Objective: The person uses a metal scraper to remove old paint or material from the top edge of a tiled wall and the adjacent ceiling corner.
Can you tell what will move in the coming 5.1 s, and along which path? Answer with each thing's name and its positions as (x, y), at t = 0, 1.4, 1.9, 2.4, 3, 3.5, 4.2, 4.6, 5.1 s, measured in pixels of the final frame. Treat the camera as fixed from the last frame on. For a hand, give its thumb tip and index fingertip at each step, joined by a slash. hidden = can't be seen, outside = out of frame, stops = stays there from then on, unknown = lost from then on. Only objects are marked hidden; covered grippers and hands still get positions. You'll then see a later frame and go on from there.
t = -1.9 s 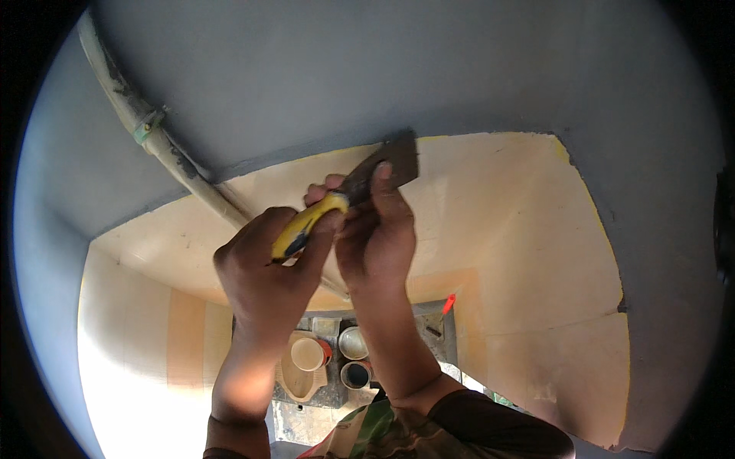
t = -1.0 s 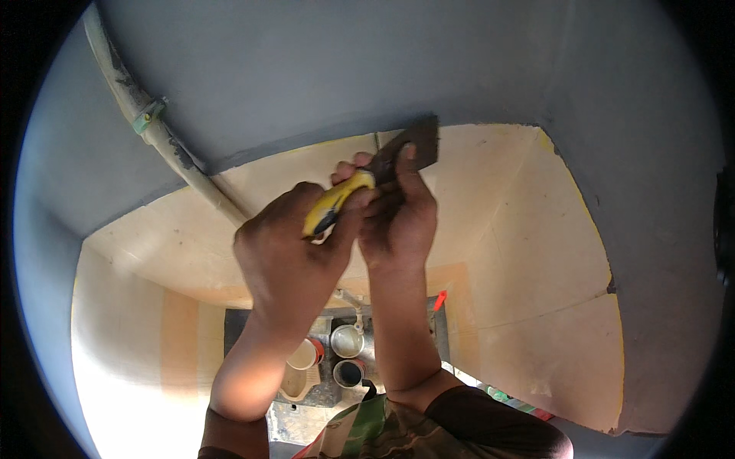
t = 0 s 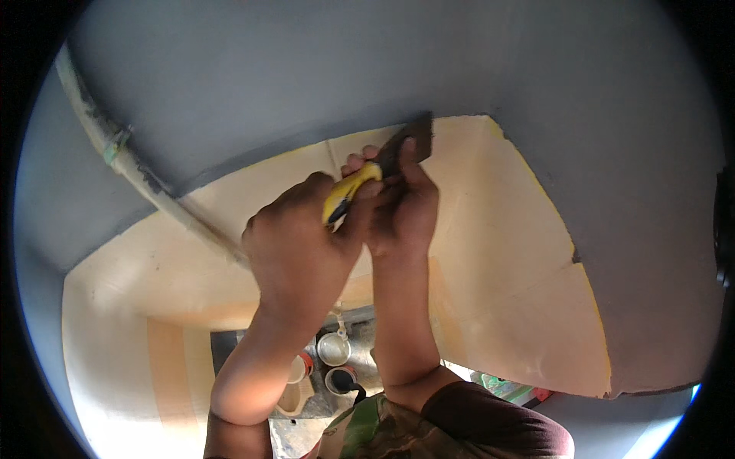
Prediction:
yellow-handled metal scraper: (380, 166) (426, 152) (436, 150) (437, 155) (441, 157) (333, 207) (323, 201) (329, 200) (404, 186)
left hand: (360, 191)/(328, 206) (414, 174)/(374, 191) (430, 171)/(385, 189) (429, 177)/(393, 193) (432, 180)/(393, 198) (323, 232)/(301, 247) (314, 228)/(282, 254) (323, 227)/(291, 249) (386, 219)/(354, 226)
right hand: (410, 145)/(367, 154) (450, 136)/(415, 138) (461, 136)/(431, 137) (460, 138)/(430, 139) (461, 138)/(431, 141) (366, 175)/(334, 193) (358, 170)/(320, 187) (372, 169)/(330, 184) (430, 160)/(397, 168)

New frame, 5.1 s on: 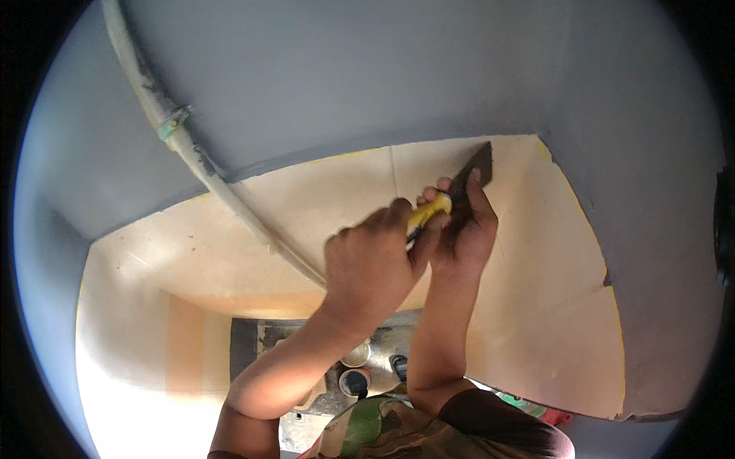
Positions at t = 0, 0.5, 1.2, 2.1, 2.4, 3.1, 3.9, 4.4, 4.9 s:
yellow-handled metal scraper: (450, 196) (462, 183) (458, 182) (425, 183) (426, 185) (376, 190) (431, 184) (400, 182) (328, 190)
left hand: (431, 227)/(400, 230) (231, 254)/(217, 245) (224, 235)/(194, 229) stops
right hand: (476, 174)/(444, 179) (420, 179)/(448, 174) (415, 159)/(456, 168) (373, 164)/(411, 164) (372, 163)/(412, 164) (330, 170)/(379, 180) (372, 157)/(419, 162) (339, 166)/(387, 160) (281, 178)/(322, 179)

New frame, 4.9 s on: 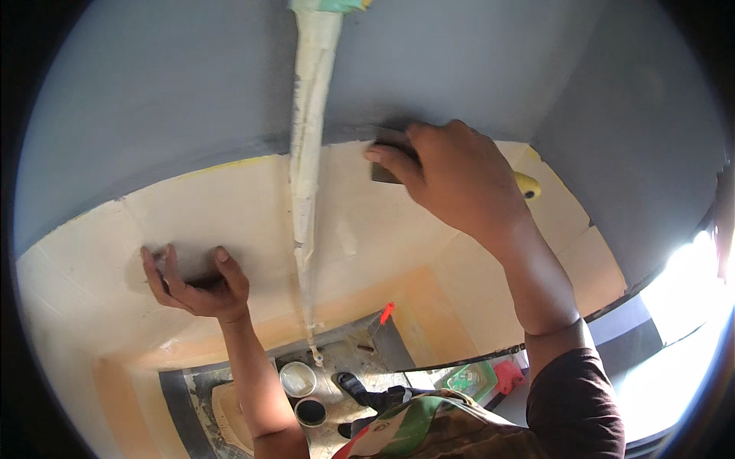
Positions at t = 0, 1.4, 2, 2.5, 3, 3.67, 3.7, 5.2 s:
yellow-handled metal scraper: (442, 169) (526, 381) (522, 388) (561, 350) (589, 321) (586, 318) (587, 318) (570, 360)
left hand: (214, 247)/(166, 245) (485, 398)/(481, 381) (506, 396)/(505, 388) (549, 357)/(541, 357) (587, 318)/(576, 316) (587, 304)/(577, 314) (587, 304)/(577, 313) (600, 308)/(604, 281)
right hand: (374, 152)/(406, 161) (525, 378)/(528, 372) (528, 383)/(540, 368) (570, 342)/(568, 333) (591, 317)/(589, 310) (584, 313)/(590, 304) (584, 313)/(591, 304) (565, 354)/(568, 348)

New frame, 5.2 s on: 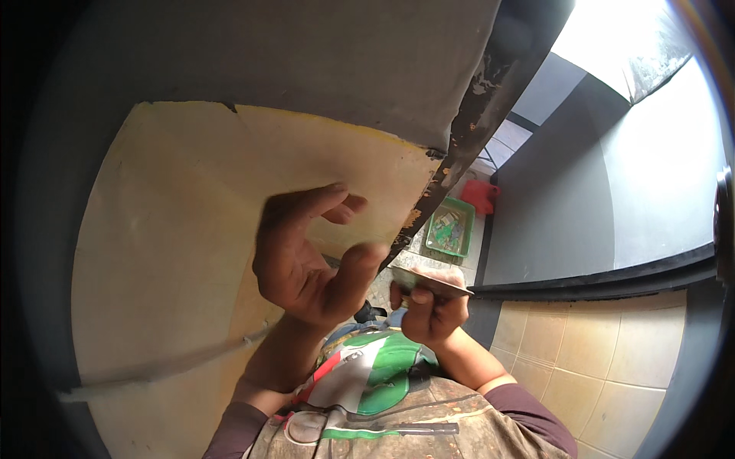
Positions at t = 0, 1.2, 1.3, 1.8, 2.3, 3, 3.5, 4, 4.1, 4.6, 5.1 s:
yellow-handled metal scraper: (425, 293) (490, 258) (502, 258) (418, 243) (419, 223) (417, 220) (419, 222) (435, 220) (443, 220) (471, 206) (477, 200)
left hand: (388, 229)/(347, 183) (238, 204)/(230, 195) (260, 221)/(260, 212) (310, 234)/(317, 223) (391, 286)/(388, 248) (391, 286)/(386, 243) (405, 292)/(402, 256) (404, 247)/(428, 230) (404, 238)/(435, 227) (415, 205)/(475, 206) (418, 197)/(490, 205)
right hand: (410, 289)/(411, 275) (488, 255)/(485, 239) (496, 258)/(491, 228) (406, 223)/(418, 210) (404, 208)/(424, 187) (405, 201)/(425, 175) (404, 205)/(424, 183) (421, 212)/(435, 186) (428, 213)/(446, 188) (460, 216)/(468, 168) (485, 229)/(474, 164)

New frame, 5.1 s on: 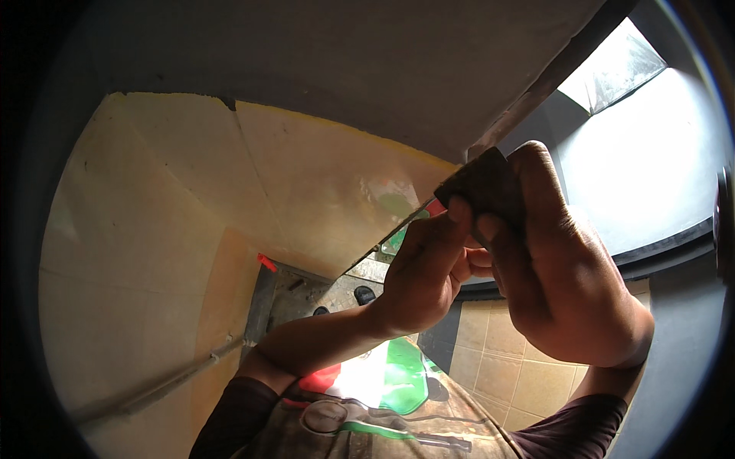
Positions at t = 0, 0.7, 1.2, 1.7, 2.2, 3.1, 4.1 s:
yellow-handled metal scraper: (494, 209) (483, 197) (499, 205) (475, 186) (458, 176) (456, 290) (411, 274)
left hand: (436, 206)/(501, 213) (429, 197)/(494, 212) (439, 199)/(497, 221) (429, 181)/(490, 209) (405, 177)/(477, 199) (405, 271)/(440, 270) (356, 278)/(336, 259)
right hand: (502, 235)/(495, 178) (485, 222)/(465, 151) (500, 234)/(496, 159) (484, 224)/(473, 143) (480, 228)/(470, 169) (456, 308)/(467, 247) (466, 321)/(464, 271)

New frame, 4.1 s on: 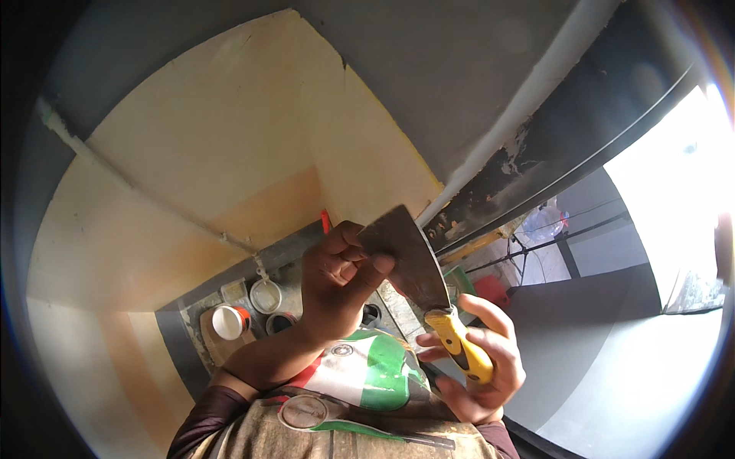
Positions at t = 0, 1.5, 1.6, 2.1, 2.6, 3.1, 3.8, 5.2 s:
yellow-handled metal scraper: (431, 298) (487, 331) (475, 323) (481, 321) (482, 313) (466, 294) (482, 272) (429, 192)
left hand: (389, 264)/(388, 239) (479, 277)/(495, 273) (480, 276)/(497, 275) (476, 263)/(483, 267) (475, 262)/(482, 257) (473, 244)/(484, 230) (478, 230)/(481, 197) (447, 179)/(451, 135)
right hand: (435, 377)/(472, 331) outside/(402, 427) outside/(394, 420) (354, 448)/(395, 412) outside/(393, 416) (341, 424)/(387, 390) (357, 420)/(393, 374) (310, 293)/(368, 268)

